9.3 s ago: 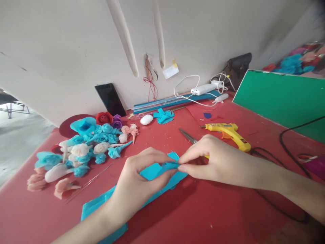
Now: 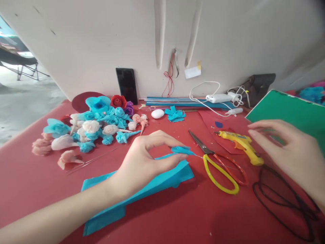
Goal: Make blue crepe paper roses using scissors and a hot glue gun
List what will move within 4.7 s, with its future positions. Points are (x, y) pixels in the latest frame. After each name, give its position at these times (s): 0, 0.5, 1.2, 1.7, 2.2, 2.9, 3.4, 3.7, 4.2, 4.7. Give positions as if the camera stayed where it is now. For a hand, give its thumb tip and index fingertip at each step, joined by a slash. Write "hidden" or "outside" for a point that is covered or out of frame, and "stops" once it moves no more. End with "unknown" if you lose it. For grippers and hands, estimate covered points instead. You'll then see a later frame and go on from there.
blue crepe paper rosebud on wire stem: (182, 150) (192, 168) (192, 166) (193, 167) (192, 166) (193, 167) (194, 170) (194, 170) (184, 156) (185, 138)
left hand: (183, 156)/(184, 154) (191, 173)/(197, 169) (193, 169)/(198, 169) (193, 172)/(197, 172) (194, 172)/(196, 172) (195, 174)/(197, 173) (194, 179)/(196, 174) (193, 178)/(195, 173) (185, 161)/(191, 158) (191, 161)/(188, 141)
right hand: (248, 134)/(250, 134) (211, 152)/(206, 161) (209, 157)/(204, 166) (210, 159)/(206, 169) (214, 163)/(206, 171) (212, 159)/(202, 169) (213, 160)/(206, 172) (210, 159)/(201, 170) (192, 158)/(190, 166) (190, 150)/(188, 157)

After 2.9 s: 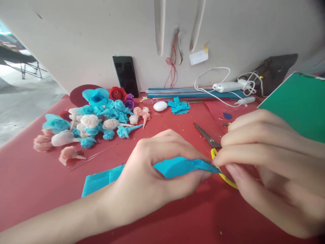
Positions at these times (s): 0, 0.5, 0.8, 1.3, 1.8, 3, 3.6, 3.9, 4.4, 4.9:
blue crepe paper rosebud on wire stem: (205, 166) (207, 169) (207, 170) (194, 152) (193, 130) (195, 147) (192, 147) (190, 146) (190, 141) (190, 141)
left hand: (208, 174)/(211, 173) (206, 180)/(209, 174) (205, 178)/(208, 172) (195, 158)/(203, 155) (202, 158)/(197, 134) (184, 147)/(193, 153) (188, 152)/(196, 151) (189, 151)/(199, 154) (197, 155)/(199, 153) (195, 155)/(197, 150)
right hand: (232, 156)/(220, 170) (232, 158)/(225, 173) (229, 156)/(218, 171) (203, 154)/(201, 164) (200, 144)/(198, 154) (197, 149)/(189, 154) (197, 151)/(188, 157) (197, 151)/(190, 159) (195, 153)/(194, 163) (195, 155)/(201, 166)

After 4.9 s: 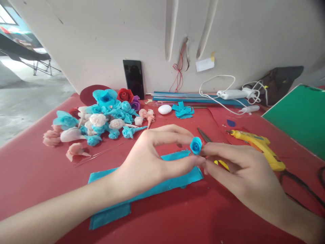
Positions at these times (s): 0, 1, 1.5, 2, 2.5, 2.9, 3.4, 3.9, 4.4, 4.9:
blue crepe paper rosebud on wire stem: (196, 145) (194, 143) (199, 148) (202, 148) (211, 146) (217, 136) (215, 121) (193, 145) (194, 150) (194, 144)
left hand: (201, 160)/(204, 155) (200, 153)/(202, 157) (202, 156)/(204, 162) (205, 161)/(208, 145) (204, 156)/(197, 155) (192, 149)/(203, 158) (188, 145)/(182, 149) (177, 139)/(177, 143) (175, 141)/(173, 135) (180, 148)/(180, 142)
right hand: (201, 159)/(206, 171) (199, 157)/(196, 164) (195, 163)/(190, 171) (194, 166)/(201, 188) (199, 162)/(201, 178) (206, 137)/(196, 145) (213, 129)/(208, 141) (194, 154)/(201, 164) (194, 157)/(202, 166) (194, 148)/(199, 157)

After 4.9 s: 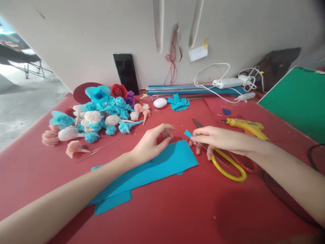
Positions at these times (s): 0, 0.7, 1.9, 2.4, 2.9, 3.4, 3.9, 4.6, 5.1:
blue crepe paper rosebud on wire stem: (188, 134) (187, 124) (178, 146) (179, 147) (214, 109) (226, 117) (198, 148) (190, 137) (196, 133)
long folded blue crepe paper sheet: (146, 171) (144, 177) (140, 165) (138, 166) (144, 177) stops
blue crepe paper petal: (180, 174) (180, 174) (178, 166) (178, 169) (188, 130) (188, 135) (186, 135) (183, 136) (191, 137)
left hand: (174, 139)/(175, 133) (175, 162)/(176, 150) (171, 135)/(173, 132) (172, 138)/(166, 140) (185, 143)/(180, 141) (176, 134)/(175, 142) (175, 131)/(172, 139) (177, 127)/(181, 138) (194, 147)/(212, 138)
right hand: (188, 138)/(193, 146) (189, 128)/(195, 137) (181, 159)/(190, 157) (180, 162)/(189, 162) (188, 132)/(191, 135) (191, 138)/(191, 141) (188, 160)/(186, 151) (192, 147)/(190, 157) (198, 142)/(186, 148)

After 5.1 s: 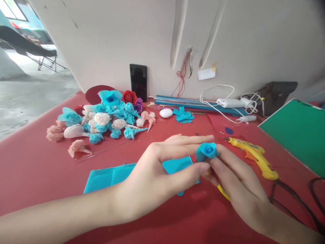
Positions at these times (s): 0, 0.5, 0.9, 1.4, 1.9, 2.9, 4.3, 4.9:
blue crepe paper rosebud on wire stem: (207, 151) (206, 152) (207, 153) (206, 154) (204, 153) (232, 127) (229, 128) (227, 128)
blue crepe paper petal: (202, 155) (202, 151) (202, 151) (200, 154) (200, 152) (234, 129) (231, 130) (229, 129)
left hand: (206, 166)/(226, 160) (205, 156)/(231, 144) (204, 159)/(230, 149) (214, 168)/(229, 153) (207, 161)/(219, 171) (199, 156)/(206, 172) (199, 151)/(208, 161) (192, 146)/(194, 152)
right hand: (207, 160)/(194, 164) (205, 163)/(201, 170) (205, 166)/(205, 178) (203, 167)/(186, 155) (201, 168)/(198, 180) (231, 136)/(222, 144) (230, 135)/(219, 142) (227, 136)/(218, 145)

